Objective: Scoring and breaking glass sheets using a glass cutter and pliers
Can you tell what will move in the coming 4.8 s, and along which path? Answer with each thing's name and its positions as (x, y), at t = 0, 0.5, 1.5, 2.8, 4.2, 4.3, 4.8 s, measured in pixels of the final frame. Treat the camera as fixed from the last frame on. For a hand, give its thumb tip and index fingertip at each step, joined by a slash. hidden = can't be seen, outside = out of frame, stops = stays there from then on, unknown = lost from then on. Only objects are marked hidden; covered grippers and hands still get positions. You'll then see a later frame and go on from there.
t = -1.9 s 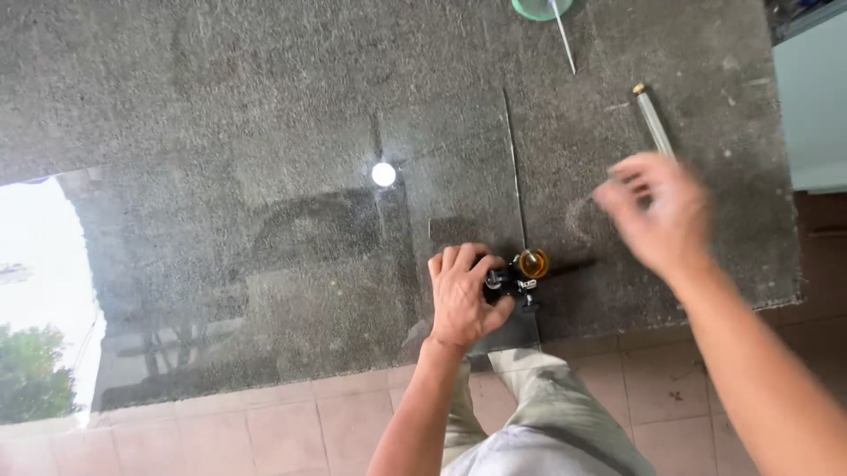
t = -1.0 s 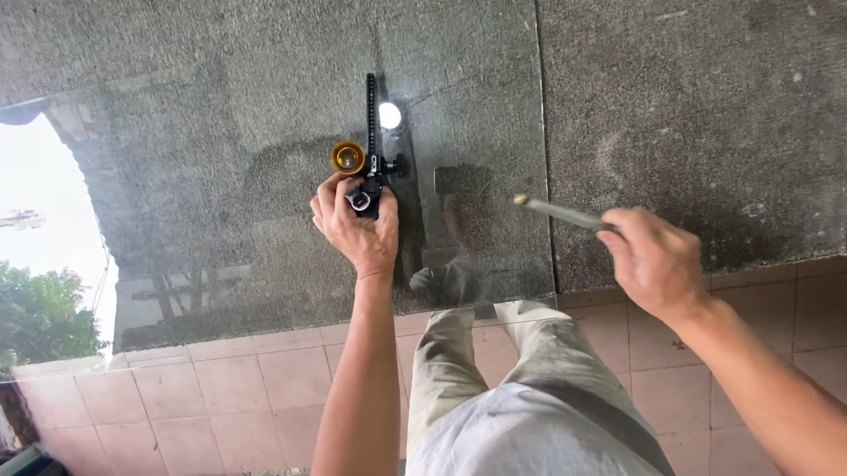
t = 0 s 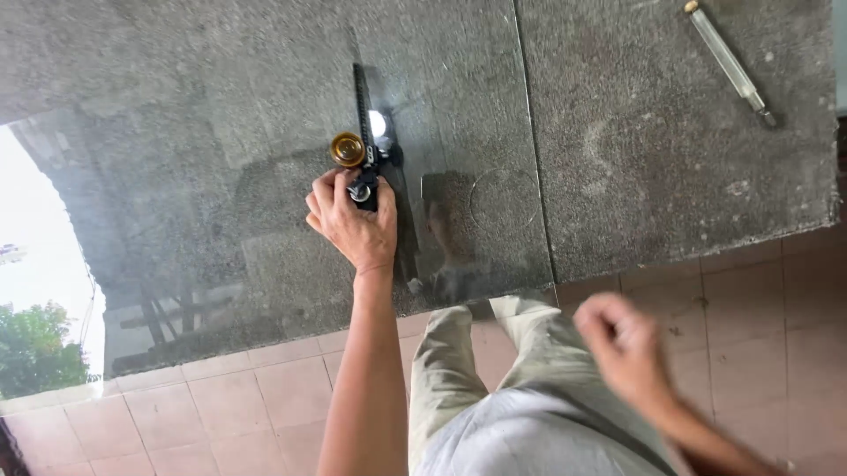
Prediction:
black circle glass cutter with orange cap: (364, 161) (368, 173) (558, 264) (554, 256) (548, 256) (551, 257) (553, 246)
left hand: (382, 186)/(362, 178) (383, 191)/(363, 182) (546, 288)/(537, 263) (531, 272)/(506, 231) (526, 241)/(504, 218) (536, 248)/(509, 219) (534, 268)/(512, 216)
right hand: (588, 319)/(579, 320) (512, 310)/(502, 324) (615, 208)/(616, 202) (622, 239)/(617, 240) (624, 260)/(627, 243) (625, 256)/(628, 240) (619, 227)/(622, 219)

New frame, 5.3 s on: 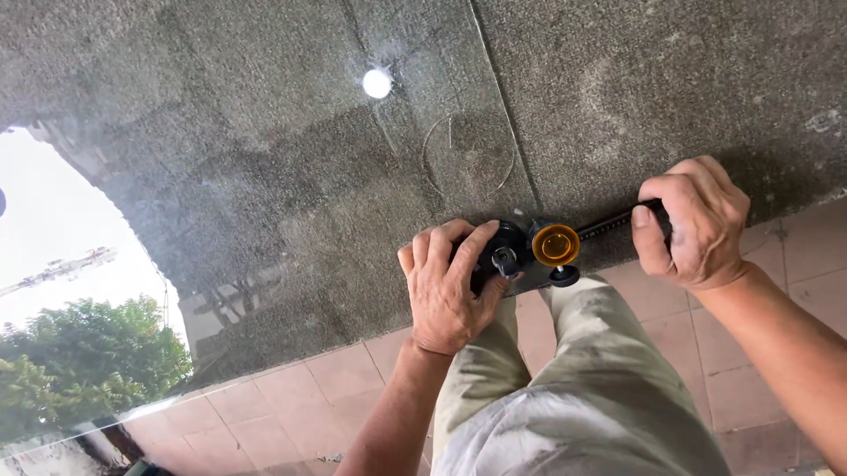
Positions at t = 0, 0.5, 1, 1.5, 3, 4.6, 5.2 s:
black circle glass cutter with orange cap: (549, 246) (557, 242) (560, 232) (527, 242) (551, 231) stops
left hand: (514, 270)/(493, 222) (519, 274)/(495, 221) (525, 271)/(496, 224) (521, 270)/(496, 223) (331, 202)/(259, 225) unknown
right hand: (643, 206)/(648, 194) (644, 209)/(649, 197) (663, 207)/(670, 192) (491, 287)/(506, 265) outside (765, 95)/(761, 97) outside

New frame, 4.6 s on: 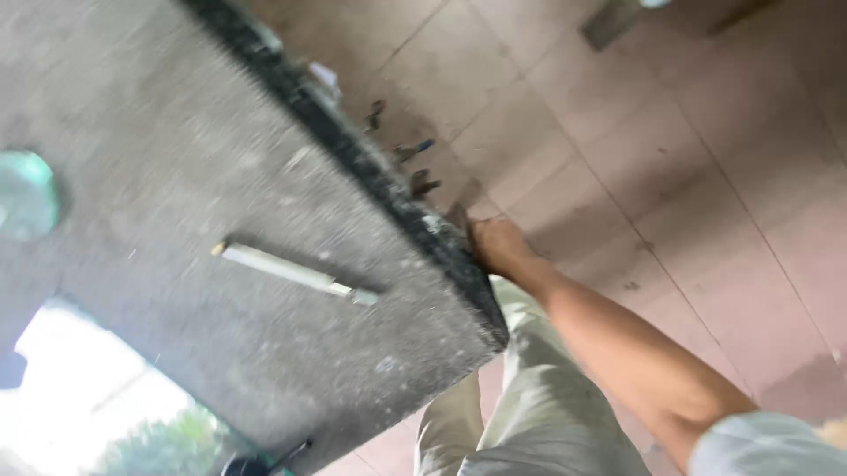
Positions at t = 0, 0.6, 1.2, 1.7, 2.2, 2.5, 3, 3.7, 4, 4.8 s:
thin oil swab with purple tip: hidden hidden (271, 441) (242, 450) (222, 463) outside outside outside (57, 361) hidden
right hand: (472, 243)/(476, 240) (512, 233)/(523, 249) (276, 439)/(278, 436) (244, 447)/(240, 444) (221, 465)/(228, 459) outside outside outside (103, 389)/(127, 382) (246, 457)/(245, 440)

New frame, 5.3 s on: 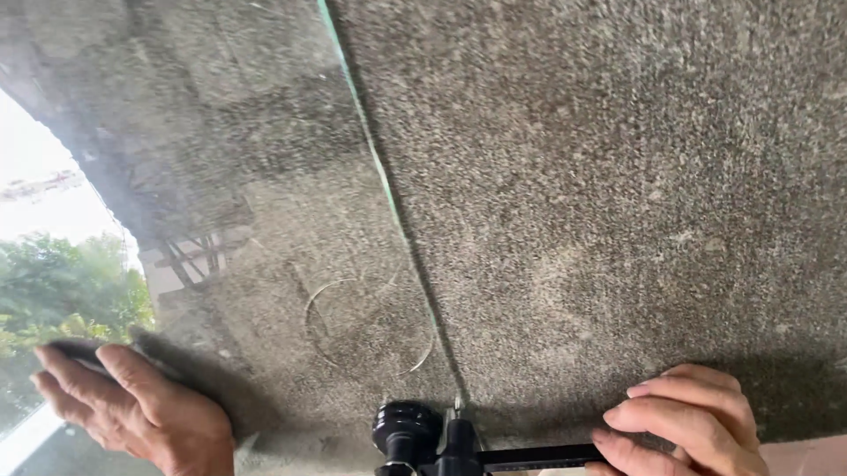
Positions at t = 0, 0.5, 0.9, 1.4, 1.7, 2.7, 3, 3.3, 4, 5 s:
black circle glass cutter with orange cap: (459, 450) (468, 454) (494, 421) (380, 466) outside (414, 401) (467, 409) (462, 431) (442, 473) outside
left hand: (106, 352)/(40, 349) (112, 349)/(39, 354) (106, 344)/(29, 355) (134, 329)/(24, 356) (98, 364)/(18, 364) (71, 398)/(35, 371) (97, 368)/(8, 366) (108, 356)/(5, 365) (93, 380)/(3, 366) (439, 457)/(399, 407)
right hand: (582, 455)/(590, 438) (602, 428)/(607, 429) (603, 441)/(614, 444) outside outside (393, 356)/(400, 318) (505, 407)/(554, 408) (488, 436)/(584, 437) outside/(575, 454) outside/(389, 470)

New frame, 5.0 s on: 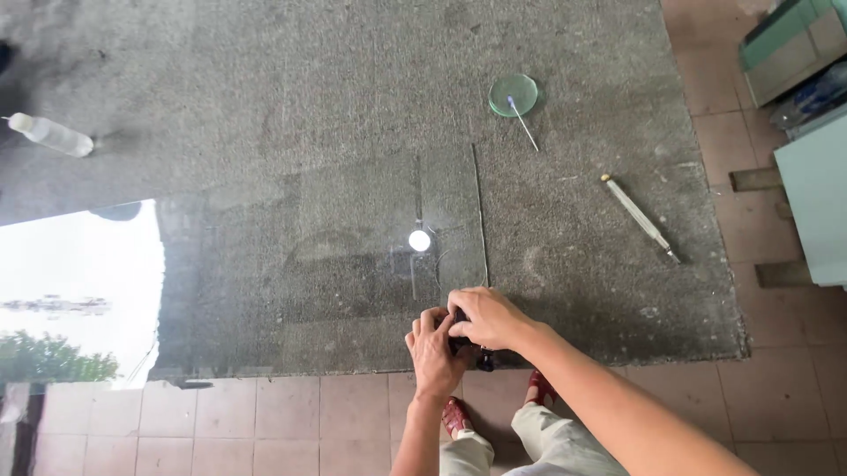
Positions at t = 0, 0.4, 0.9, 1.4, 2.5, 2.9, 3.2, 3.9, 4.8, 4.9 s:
black circle glass cutter with orange cap: (471, 341) (645, 429) (548, 387) (554, 179) hidden hidden hidden (587, 149) stops
pen-style glass cutter with brass cap: (641, 218) (641, 218) (641, 218) (629, 229) (578, 299) (496, 361) (508, 368) (558, 315) (546, 347) (522, 320)
left hand: (470, 353)/(460, 313) (617, 407)/(620, 378) (544, 390)/(539, 364) (546, 194)/(542, 181) (319, 280)/(283, 272) (319, 282)/(285, 275) (321, 282)/(285, 276) (322, 283)/(285, 275) (337, 236)/(298, 225) (339, 227)/(301, 217)
right hand: (454, 329)/(457, 317) (613, 397)/(622, 379) (532, 356)/(551, 353) (631, 243)/(648, 241) (581, 314)/(590, 315) (500, 375)/(506, 367) (503, 375)/(508, 369) (542, 337)/(544, 350) (520, 323)/(516, 324) (498, 301)/(500, 293)

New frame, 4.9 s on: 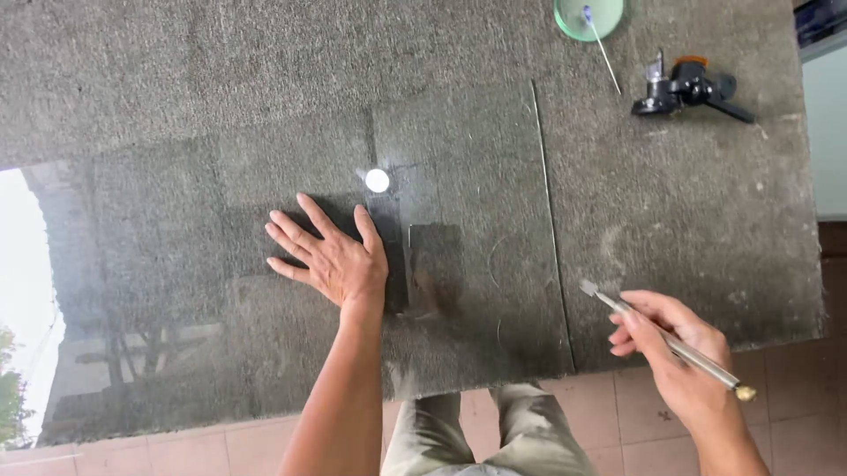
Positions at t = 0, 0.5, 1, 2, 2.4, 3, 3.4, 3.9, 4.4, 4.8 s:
pen-style glass cutter with brass cap: (668, 340) (572, 131) (498, 90) (485, 91) (483, 92) (479, 91) (487, 118) (497, 160) (504, 203) (512, 236)
right hand: (630, 315)/(620, 299) (529, 131)/(523, 129) (475, 86)/(479, 88) (464, 83)/(479, 96) (465, 84)/(476, 97) (463, 84)/(478, 99) (466, 106)/(478, 121) (476, 145)/(489, 159) (480, 184)/(492, 200) (485, 213)/(496, 230)

